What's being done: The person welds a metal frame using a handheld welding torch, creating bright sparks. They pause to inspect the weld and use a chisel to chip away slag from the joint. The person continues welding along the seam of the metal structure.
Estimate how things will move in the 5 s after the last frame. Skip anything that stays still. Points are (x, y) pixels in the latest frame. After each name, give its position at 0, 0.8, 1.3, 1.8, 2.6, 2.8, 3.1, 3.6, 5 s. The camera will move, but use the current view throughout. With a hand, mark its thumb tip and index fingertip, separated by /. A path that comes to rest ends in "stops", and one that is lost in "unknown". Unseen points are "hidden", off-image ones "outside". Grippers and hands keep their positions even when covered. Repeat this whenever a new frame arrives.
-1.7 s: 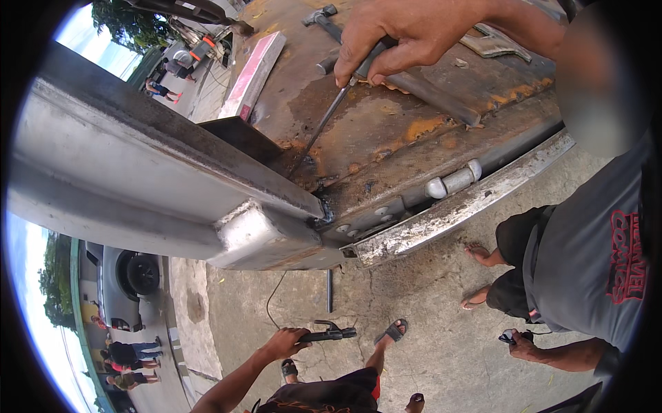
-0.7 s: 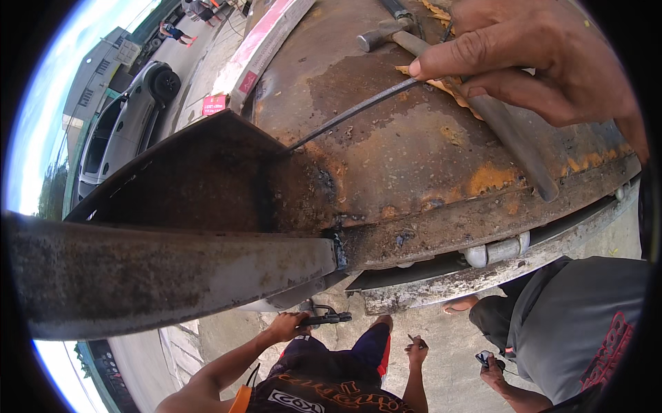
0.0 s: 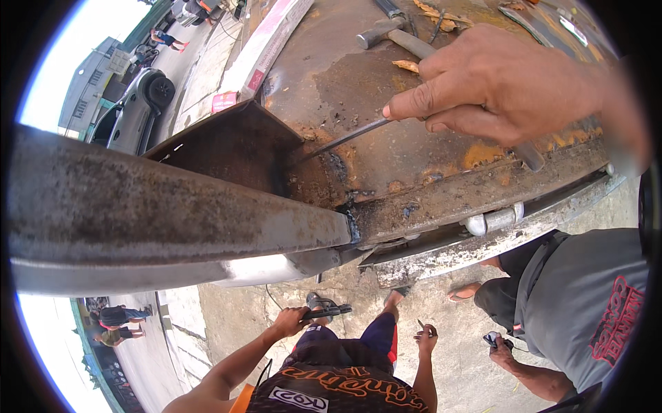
black welding electrode holder: (325, 312) (232, 291) (205, 202) (209, 172) (253, 111) (254, 109) (251, 114) (247, 120) (238, 134)
metal chisel with tubular handle: (426, 328) (323, 344) (223, 286) (192, 225) hidden hidden hidden (218, 253) (226, 251)
left hand: (313, 322)/(308, 312) (224, 301)/(223, 290) (201, 215)/(200, 217) (204, 179)/(201, 181) (246, 114)/(240, 117) (246, 114)/(241, 116) (242, 117)/(237, 118) (237, 125)/(233, 127) (231, 138)/(227, 139)
right hand: (425, 324)/(422, 326) (320, 343)/(325, 338) (220, 267)/(229, 278) (190, 192)/(209, 217) (192, 182)/(198, 220) (191, 195)/(201, 229) (206, 206)/(211, 236) (217, 217)/(222, 250) (195, 258)/(230, 274)

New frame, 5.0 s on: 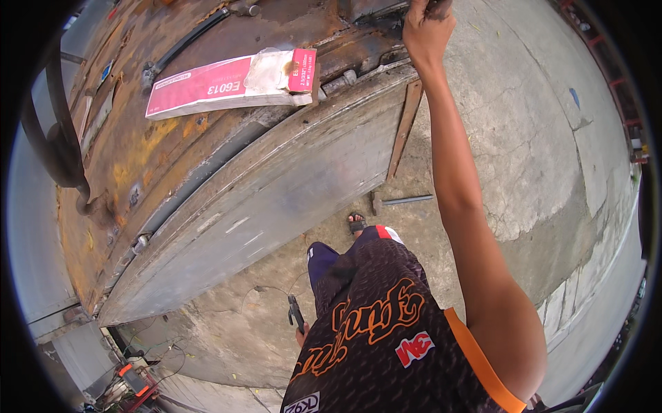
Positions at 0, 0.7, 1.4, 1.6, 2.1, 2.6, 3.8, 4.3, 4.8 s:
black welding electrode holder: (297, 314) (288, 310) (290, 310) (293, 311) (291, 303) stops
metal chisel with tubular handle: (426, 8) (427, 28) (460, 36) (448, 30) (445, 20) (452, 23) (425, 13) (448, 20) (427, 24)
left hand: (304, 320)/(306, 328) (297, 317)/(300, 326) (299, 317)/(301, 323) (300, 318)/(301, 325) (300, 311)/(301, 319) stops
right hand: outside (463, 27)/(455, 32) (471, 35)/(456, 37) (456, 24)/(446, 35) (444, 13)/(436, 18) (452, 17)/(443, 22) (429, 6)/(425, 16) (440, 8)/(434, 16) (453, 19)/(443, 28)

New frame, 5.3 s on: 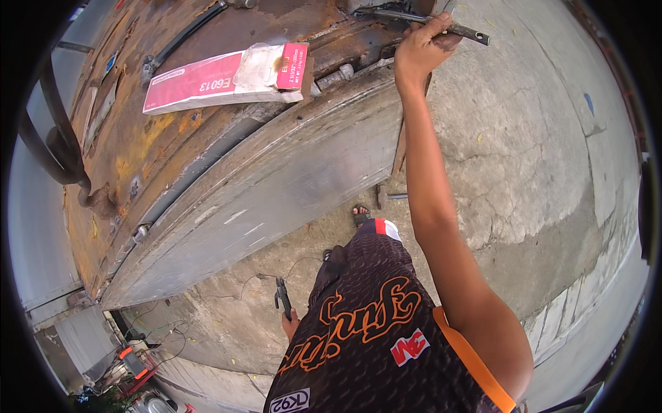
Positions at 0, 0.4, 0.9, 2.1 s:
metal chisel with tubular handle: (430, 23) (445, 28) (441, 29) (440, 7)
right hand: (457, 15)/(448, 23) (446, 15)/(442, 22) (450, 15)/(447, 21) outside/(442, 5)

